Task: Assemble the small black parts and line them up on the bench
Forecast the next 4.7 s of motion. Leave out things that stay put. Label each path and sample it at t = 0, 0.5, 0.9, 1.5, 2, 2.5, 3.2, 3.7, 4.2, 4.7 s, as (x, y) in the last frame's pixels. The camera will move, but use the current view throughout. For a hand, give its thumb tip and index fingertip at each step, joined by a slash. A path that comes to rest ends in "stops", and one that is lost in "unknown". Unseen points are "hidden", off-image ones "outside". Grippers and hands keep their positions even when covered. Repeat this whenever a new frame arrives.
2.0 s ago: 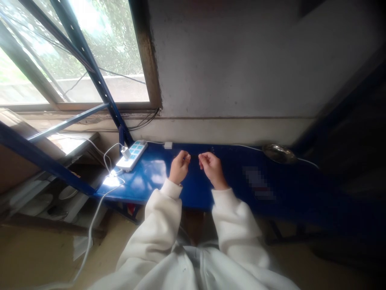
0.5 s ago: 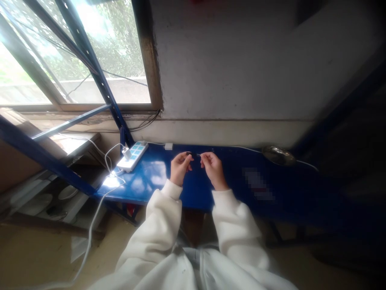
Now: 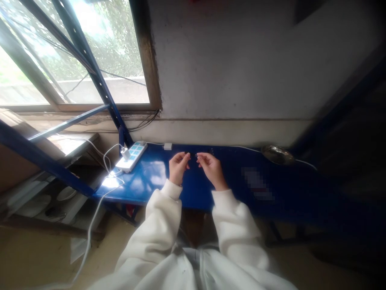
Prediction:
small black part: (189, 155) (184, 154) (207, 162) stops
small clear cap: (197, 155) (199, 151) (216, 164) stops
small black part: hidden hidden (174, 161) (174, 161) (174, 161) (174, 160) (191, 156) stops
left hand: (190, 154)/(188, 155) (184, 153)/(181, 156) (207, 163)/(205, 162) (208, 166)/(207, 165) (195, 159)/(194, 158) (175, 160)/(176, 158) (191, 155)/(191, 154) stops
right hand: (198, 157)/(197, 156) (200, 157)/(201, 158) (217, 163)/(217, 164) (213, 166)/(213, 167) (214, 168)/(217, 166) (208, 169)/(209, 168) (202, 151)/(200, 162) (199, 152)/(200, 162) (197, 153)/(198, 159) (199, 155)/(199, 158)

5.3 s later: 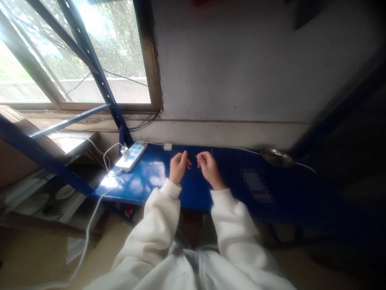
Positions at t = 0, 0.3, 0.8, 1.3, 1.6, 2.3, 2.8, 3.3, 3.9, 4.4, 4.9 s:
small black part: (190, 155) (191, 155) (188, 157) (193, 154) (208, 166) (207, 169) (208, 168) (204, 159) (192, 152) (192, 152) (193, 155)
small clear cap: (197, 156) (198, 155) (195, 156) (211, 151) (216, 168) (213, 170) (214, 170) (212, 166) (197, 155) (196, 156) (194, 158)
left hand: (187, 152)/(187, 162) (189, 155)/(189, 151) (187, 155)/(186, 156) (193, 153)/(190, 153) (209, 166)/(206, 166) (209, 170)/(206, 170) (207, 171)/(208, 165) (203, 160)/(203, 159) (191, 151)/(190, 151) (190, 152)/(190, 150) (193, 155)/(193, 152)
right hand: (198, 155)/(198, 158) (201, 155)/(200, 158) (198, 158)/(198, 156) (211, 157)/(212, 159) (217, 167)/(217, 168) (213, 172)/(213, 171) (214, 172)/(214, 172) (213, 168)/(212, 169) (197, 161)/(197, 162) stops

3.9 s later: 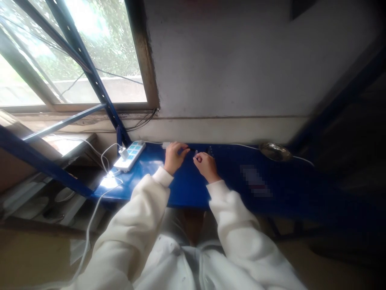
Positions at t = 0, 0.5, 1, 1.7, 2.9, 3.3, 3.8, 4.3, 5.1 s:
small black part: (207, 162) (207, 162) (207, 162) (207, 162) (207, 162) (207, 162) (207, 162) (204, 162) (195, 159)
small clear cap: (213, 161) (213, 161) (213, 161) (213, 161) (213, 161) (213, 161) (213, 161) (211, 163) (201, 162)
small black part: (190, 150) (190, 150) (191, 153) (187, 157) (172, 160) stops
small clear cap: (196, 152) (195, 154) (192, 156) (185, 152) (172, 157) stops
left hand: (189, 149)/(188, 149) (189, 150)/(188, 148) (191, 153)/(191, 150) (190, 159)/(187, 160) (174, 162)/(173, 163) (178, 161)/(173, 158) (202, 169)/(207, 158) (202, 163)/(203, 162) (194, 159)/(194, 158)
right hand: (195, 158)/(195, 160) (195, 158)/(195, 161) (192, 158)/(193, 160) (189, 160)/(190, 163) (198, 162)/(197, 162) (214, 164)/(213, 164) (212, 166)/(214, 164) (212, 165)/(213, 164) (202, 163)/(202, 166)

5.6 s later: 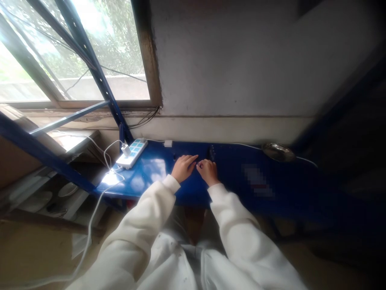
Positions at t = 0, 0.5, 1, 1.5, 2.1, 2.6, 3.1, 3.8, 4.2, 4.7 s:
small black part: (197, 159) (198, 159) (197, 160) (193, 161) (183, 159) (179, 160) stops
small clear cap: (198, 163) hidden hidden hidden (184, 155) (180, 156) stops
left hand: (195, 163)/(199, 156) (194, 166)/(200, 157) (191, 170)/(200, 159) (188, 169)/(197, 160) (166, 167)/(167, 162) (168, 168)/(170, 164) (168, 168)/(170, 164) (204, 166)/(208, 154) (205, 162)/(209, 155) (202, 155)/(203, 154)
right hand: (199, 165)/(199, 167) (199, 163)/(199, 166) (198, 162)/(199, 165) (194, 163)/(195, 165) (183, 161)/(184, 161) (180, 161)/(180, 162) (180, 164)/(180, 160) (217, 164)/(216, 162) (212, 161)/(213, 161) (209, 161)/(209, 162)

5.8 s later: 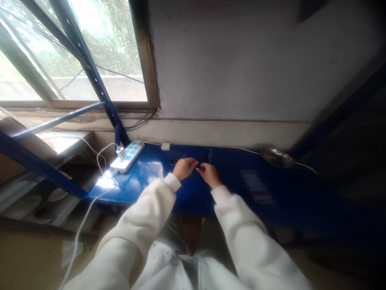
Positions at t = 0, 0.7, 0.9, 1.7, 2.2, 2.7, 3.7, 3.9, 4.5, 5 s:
small black part: (198, 165) (182, 166) stops
small clear cap: (199, 166) (182, 162) stops
small black part: (206, 157) (206, 157) (206, 157) (206, 157) (206, 157) (207, 158) (194, 157) (194, 158) (198, 163) (196, 166)
small clear cap: (211, 157) (211, 157) (211, 157) (211, 157) (211, 157) (211, 161) (199, 160) stops
left hand: (197, 163)/(198, 163) (165, 163)/(169, 166) (164, 163)/(168, 166) (168, 163)/(172, 166) (205, 169)/(203, 157) (206, 162)/(208, 157) (192, 159)/(193, 156) (192, 158)/(193, 157) (197, 164)/(198, 162) (180, 161)/(181, 162)
right hand: (198, 169)/(199, 171) (181, 166)/(182, 167) (181, 166)/(182, 166) (205, 164)/(204, 166) (213, 166)/(213, 164) (210, 163)/(212, 162) (199, 164)/(200, 166) (200, 165)/(200, 167) (201, 166)/(201, 168) (196, 166)/(198, 166)

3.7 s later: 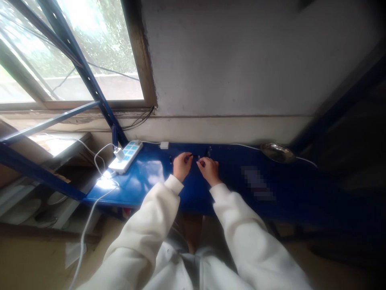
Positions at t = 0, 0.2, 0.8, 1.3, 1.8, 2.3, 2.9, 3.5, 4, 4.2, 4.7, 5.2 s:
small black part: (193, 155) (193, 156) (197, 161) (196, 164) (187, 163) stops
small clear cap: (198, 158) (198, 158) (199, 161) (197, 160) (188, 159) stops
left hand: (191, 157)/(192, 154) (192, 157)/(193, 155) (196, 162)/(198, 160) (179, 159)/(181, 161) (174, 163)/(175, 165) (173, 163)/(174, 165) (172, 163)/(174, 165) (202, 174)/(204, 161) (205, 161)/(206, 149) stops
right hand: (198, 162)/(199, 164) (199, 163)/(200, 165) (201, 163)/(201, 165) (196, 164)/(197, 164) (188, 164)/(189, 165) (187, 163)/(188, 163) (191, 164)/(191, 163) (212, 162)/(211, 163) (216, 162)/(216, 160) (222, 160)/(230, 154) (225, 160)/(236, 153) (223, 160)/(232, 154)

